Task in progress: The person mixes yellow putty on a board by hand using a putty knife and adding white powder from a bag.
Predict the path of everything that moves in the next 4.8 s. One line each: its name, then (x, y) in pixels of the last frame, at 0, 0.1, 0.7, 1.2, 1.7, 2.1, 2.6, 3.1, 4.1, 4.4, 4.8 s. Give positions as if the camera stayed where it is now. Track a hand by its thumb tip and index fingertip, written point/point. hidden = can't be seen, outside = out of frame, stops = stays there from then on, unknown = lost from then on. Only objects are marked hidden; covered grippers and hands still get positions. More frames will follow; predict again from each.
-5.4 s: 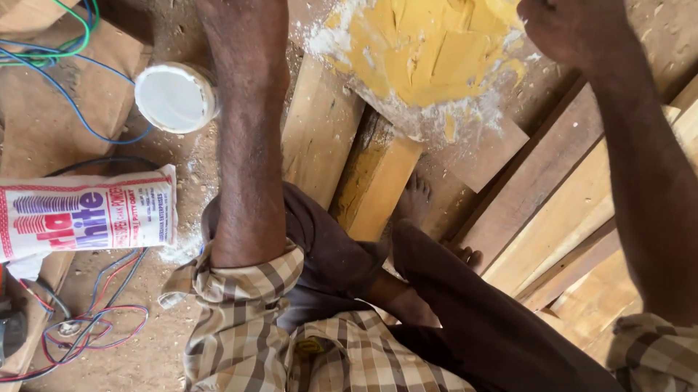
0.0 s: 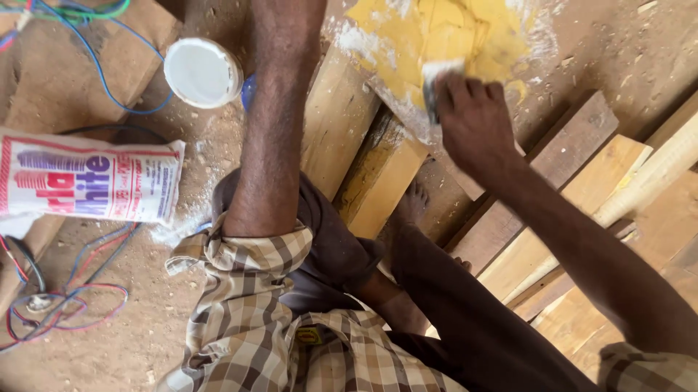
blue putty knife: (441, 87) (443, 120) (461, 42) (444, 67) (449, 85) (477, 92) (457, 108) (535, 123) outside outside outside
right hand: (448, 109)/(441, 87) (461, 126)/(455, 106) (460, 73)/(457, 57) (449, 91)/(445, 60) (457, 108)/(446, 95) (478, 111)/(469, 89) (463, 123)/(458, 106) (540, 133)/(538, 117) outside outside outside

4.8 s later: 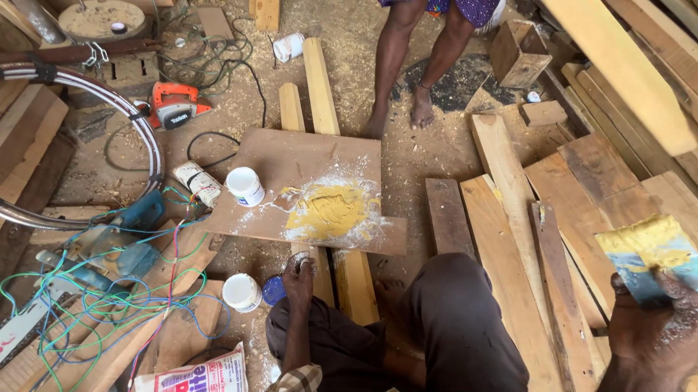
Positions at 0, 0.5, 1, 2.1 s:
blue putty knife: (652, 259) (650, 293) (637, 318) (531, 307)
left hand: (307, 261)/(306, 255) (310, 277)/(312, 273) (308, 276)/(309, 269) (308, 250)/(309, 245)
right hand: (667, 280)/(669, 264) (685, 329)/(660, 306) (642, 348)/(640, 343) (530, 324)/(531, 316)

